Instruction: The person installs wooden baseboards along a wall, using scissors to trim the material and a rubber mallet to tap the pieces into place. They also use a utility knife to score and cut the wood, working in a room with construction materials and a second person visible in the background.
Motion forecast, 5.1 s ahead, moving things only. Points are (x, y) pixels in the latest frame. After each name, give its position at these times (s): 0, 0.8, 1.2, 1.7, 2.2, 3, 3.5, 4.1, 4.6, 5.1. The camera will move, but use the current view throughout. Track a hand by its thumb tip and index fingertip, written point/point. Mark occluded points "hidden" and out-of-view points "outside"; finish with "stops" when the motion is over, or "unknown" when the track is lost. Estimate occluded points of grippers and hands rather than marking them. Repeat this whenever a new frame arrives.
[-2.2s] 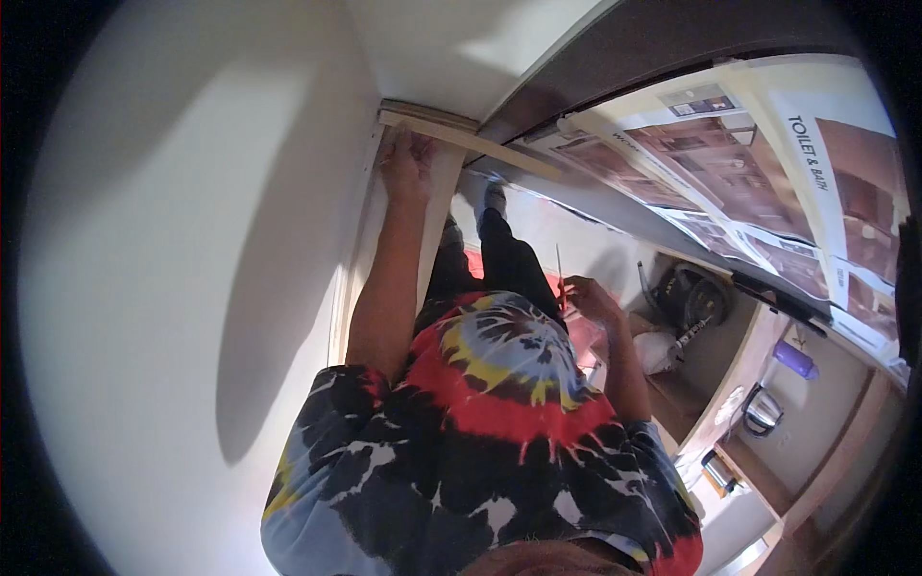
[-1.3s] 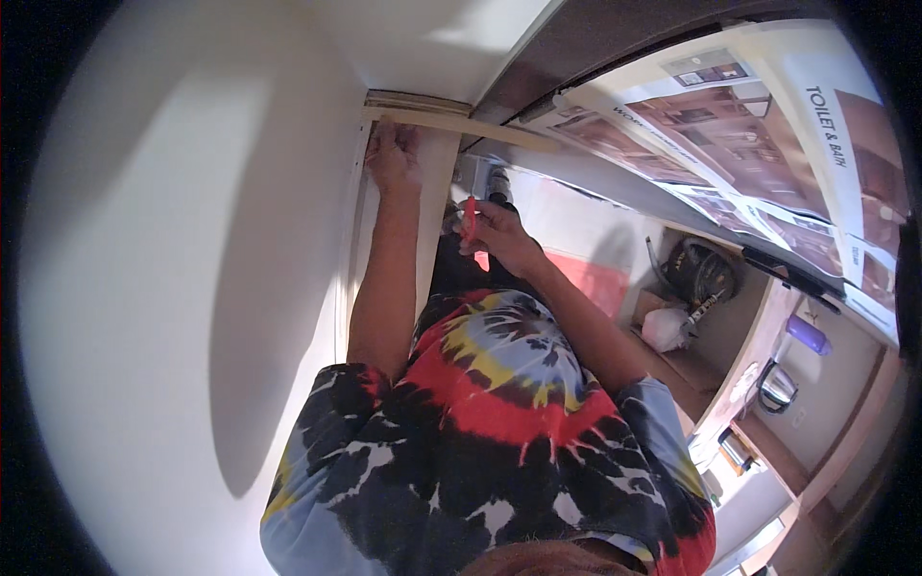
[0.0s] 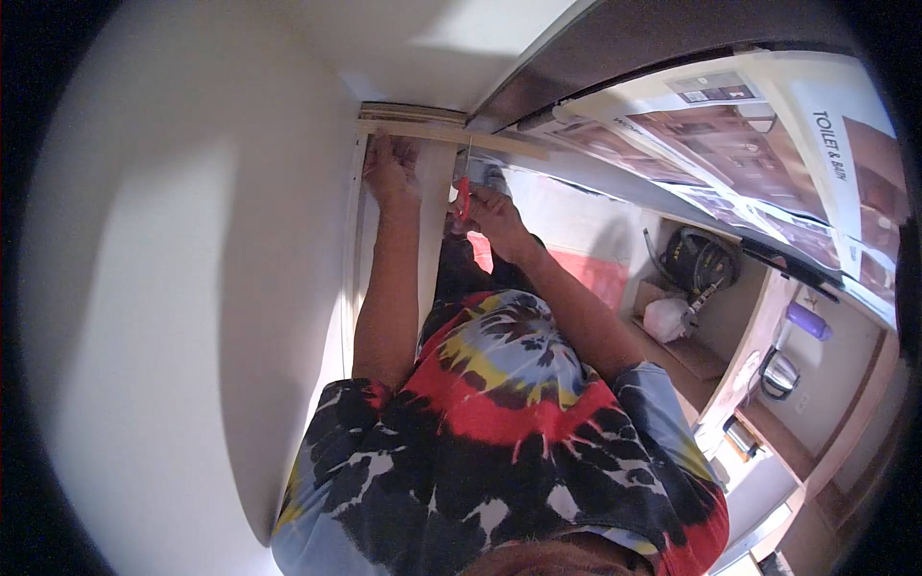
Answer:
red-handled scissors: (464, 186) (464, 178) (462, 177) (462, 180) (464, 179) (466, 182) (468, 188) (507, 219) (493, 220) (494, 229)
thin light wood strip: (451, 134) (450, 135) (449, 134) (446, 134) (447, 133) (448, 137) (452, 140) (492, 170) (483, 173) (481, 179)
left hand: (382, 134)/(383, 131) (379, 132)/(384, 130) (379, 134)/(381, 130) (377, 134)/(381, 132) (381, 132)/(384, 135) (380, 132)/(390, 128) (390, 143)/(407, 140) (460, 180)/(451, 177) (432, 174)/(437, 178) (477, 179)/(478, 180)
right hand: (464, 202)/(453, 196) (463, 196)/(453, 189) (461, 196)/(453, 189) (463, 196)/(452, 187) (462, 197)/(454, 187) (464, 200)/(454, 187) (463, 208)/(456, 193) (504, 235)/(495, 218) (490, 240)/(483, 219) (491, 244)/(484, 229)

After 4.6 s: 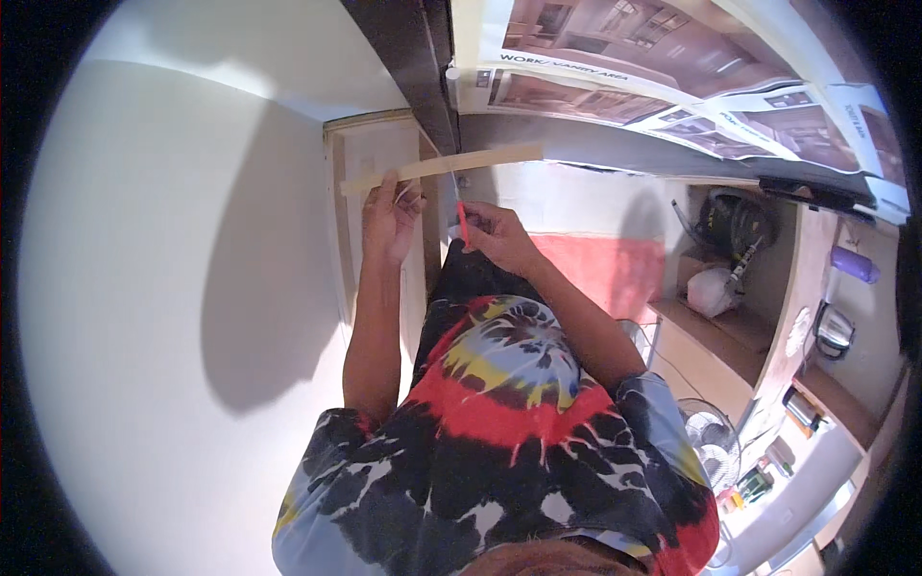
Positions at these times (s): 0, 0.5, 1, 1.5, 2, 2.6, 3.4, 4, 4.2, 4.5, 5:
red-handled scissors: (461, 209) (463, 217) (518, 226) (559, 243) (562, 249) (561, 249) stops
thin light wood strip: (439, 164) (439, 171) (502, 174) (558, 199) (560, 209) (558, 212) (555, 213) stops
left hand: (389, 177)/(397, 180) (434, 172)/(437, 172) (501, 178)/(506, 177) (558, 205)/(561, 198) (563, 216)/(565, 209) (560, 218)/(563, 212) (556, 219)/(561, 213) stops
right hand: (460, 228)/(454, 210) (460, 232)/(455, 219) (512, 248)/(509, 222) (551, 265)/(548, 238) (552, 271)/(552, 242) (550, 274)/(551, 244) stops

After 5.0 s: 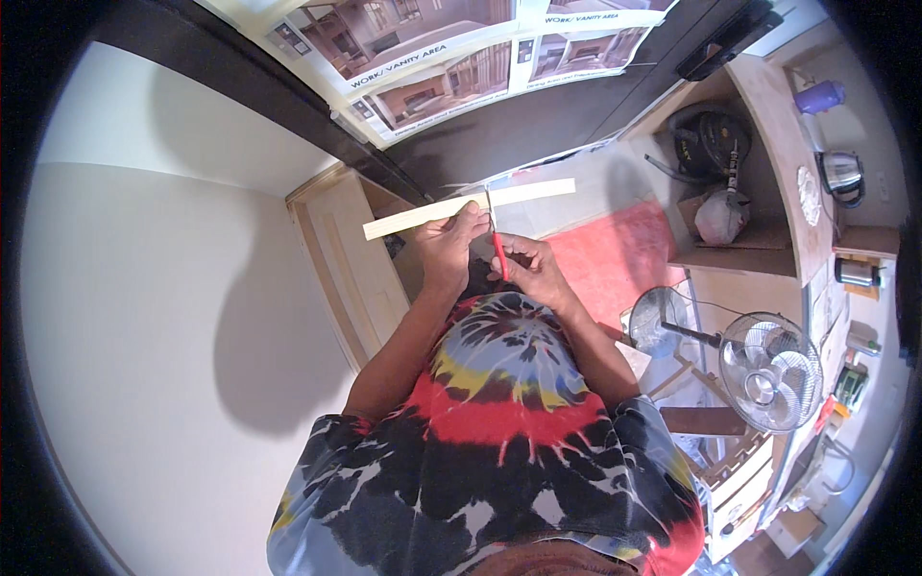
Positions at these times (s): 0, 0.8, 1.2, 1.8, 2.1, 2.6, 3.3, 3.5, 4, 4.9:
red-handled scissors: (496, 236) (494, 234) (488, 234) (490, 234) (489, 235) (488, 231) (493, 231) (492, 232) (486, 240) (305, 244)
thin light wood strip: (467, 203) (466, 204) (461, 206) (463, 208) (463, 209) (464, 208) (467, 211) (463, 212) (410, 226) (310, 282)
left hand: (472, 206)/(477, 201) (472, 208)/(477, 204) (468, 208)/(472, 204) (469, 211)/(471, 208) (468, 211)/(470, 209) (468, 212)/(470, 210) (473, 214)/(475, 211) (473, 215)/(476, 213) (448, 218)/(452, 217) (327, 260)/(344, 259)
right hand: (496, 262)/(488, 238) (494, 258)/(486, 235) (488, 256)/(481, 234) (491, 258)/(481, 234) (489, 258)/(480, 235) (488, 255)/(479, 232) (492, 253)/(481, 234) (492, 252)/(481, 232) (488, 259)/(488, 249) (351, 258)/(349, 250)

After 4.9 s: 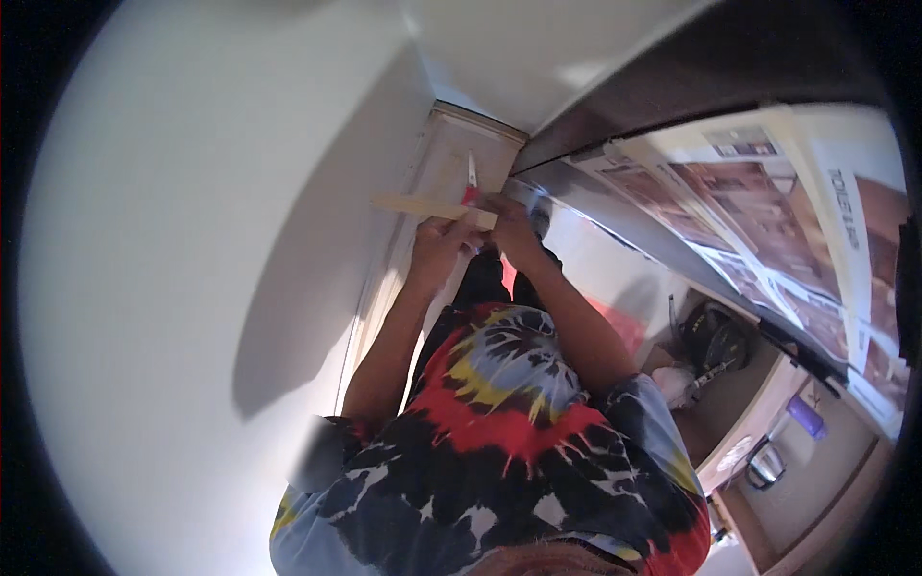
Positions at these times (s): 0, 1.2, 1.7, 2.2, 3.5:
thin light wood strip: (435, 209) (475, 139) (481, 127) stops
left hand: (472, 214)/(480, 221) (454, 134)/(458, 131) (452, 122)/(456, 126) stops
right hand: (477, 215)/(476, 201) (520, 171)/(517, 171) (525, 161)/(523, 163) stops

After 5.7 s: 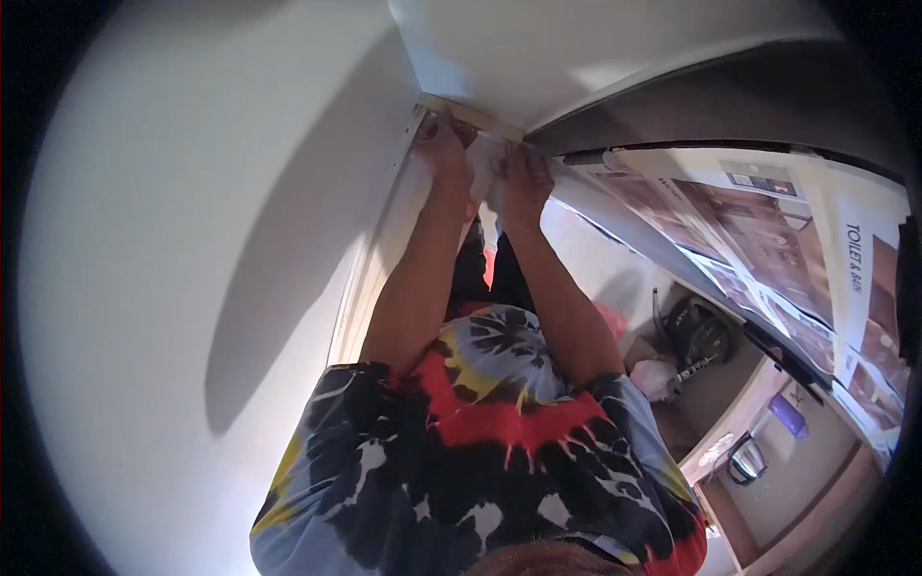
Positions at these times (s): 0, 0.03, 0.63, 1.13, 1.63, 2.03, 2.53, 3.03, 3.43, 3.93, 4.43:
left hand: (446, 108)/(446, 116) (448, 109)/(448, 117) (477, 119)/(469, 126) (497, 128)/(488, 135) (490, 134)/(498, 141) (500, 155)/(497, 145) (529, 151)/(496, 130) (537, 156)/(492, 130) (545, 159)/(493, 131) (524, 151)/(479, 126) (475, 109)/(444, 111)
right hand: (512, 148)/(507, 152) (511, 149)/(506, 153) (514, 145)/(510, 148) (514, 144)/(510, 147) (515, 147)/(509, 152) (522, 161)/(523, 160) (527, 162)/(521, 143) (529, 162)/(515, 122) (520, 161)/(512, 124) (530, 167)/(516, 133) (558, 204)/(550, 189)

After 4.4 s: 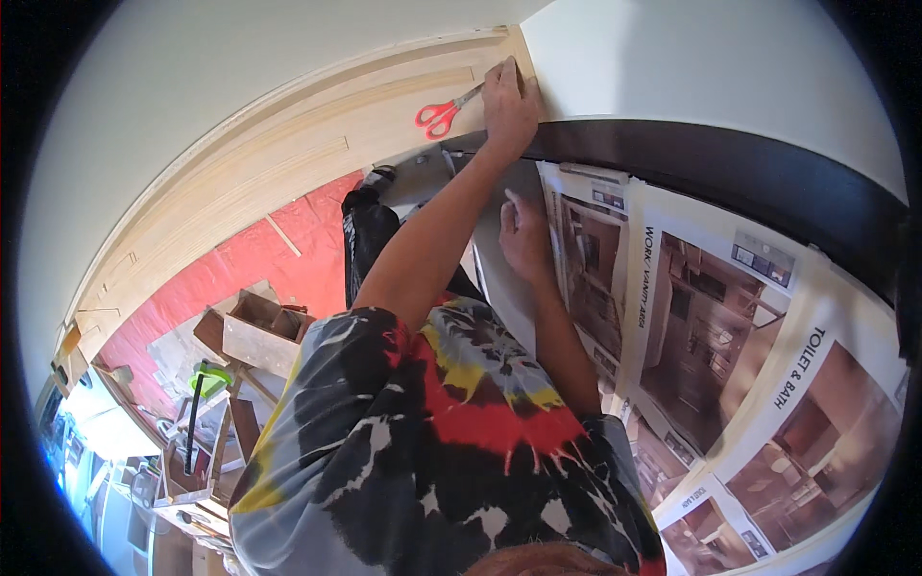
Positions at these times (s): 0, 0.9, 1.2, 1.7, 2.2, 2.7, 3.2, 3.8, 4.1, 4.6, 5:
thin light wood strip: (527, 72) (520, 71) (531, 67) (526, 70) (528, 71) (535, 73) (552, 75) (529, 75) stops
left hand: (533, 83)/(511, 61) (403, 148)/(399, 140) (258, 165)/(254, 164) (256, 159)/(247, 164) (257, 154)/(248, 161) (253, 154)/(245, 161) (252, 151)/(245, 153) (245, 159)/(241, 161) (271, 170)/(269, 168) (475, 76)/(490, 59) (476, 70)/(514, 49)
right hand: (506, 207)/(509, 192) (512, 138)/(518, 131) (535, 76)/(544, 73) (528, 48)/(539, 48) (532, 48)/(542, 52) (534, 47)/(545, 44) (543, 58)/(556, 53) (499, 157)/(497, 156) (522, 129)/(518, 125) (529, 132)/(521, 135) (517, 122)/(510, 128)

